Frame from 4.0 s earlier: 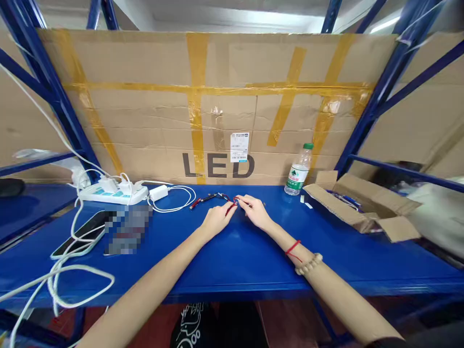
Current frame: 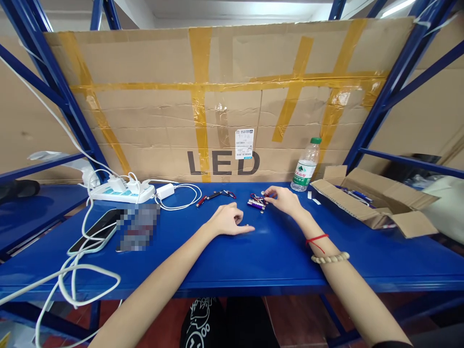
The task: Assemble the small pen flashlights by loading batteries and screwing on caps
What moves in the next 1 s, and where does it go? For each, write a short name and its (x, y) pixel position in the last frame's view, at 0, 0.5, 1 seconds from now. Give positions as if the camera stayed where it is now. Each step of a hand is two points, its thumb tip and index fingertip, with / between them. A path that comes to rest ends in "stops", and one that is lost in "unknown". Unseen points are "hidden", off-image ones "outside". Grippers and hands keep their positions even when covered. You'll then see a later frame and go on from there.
red pen flashlight: (268, 195) (274, 203) (267, 206)
small black and silver cap: (247, 222) (249, 216) (255, 212)
left hand: (254, 228)/(237, 223) (247, 216)/(248, 215) (252, 222)/(256, 217)
right hand: (265, 198)/(265, 195) (272, 211)/(271, 206) (266, 211)/(267, 207)

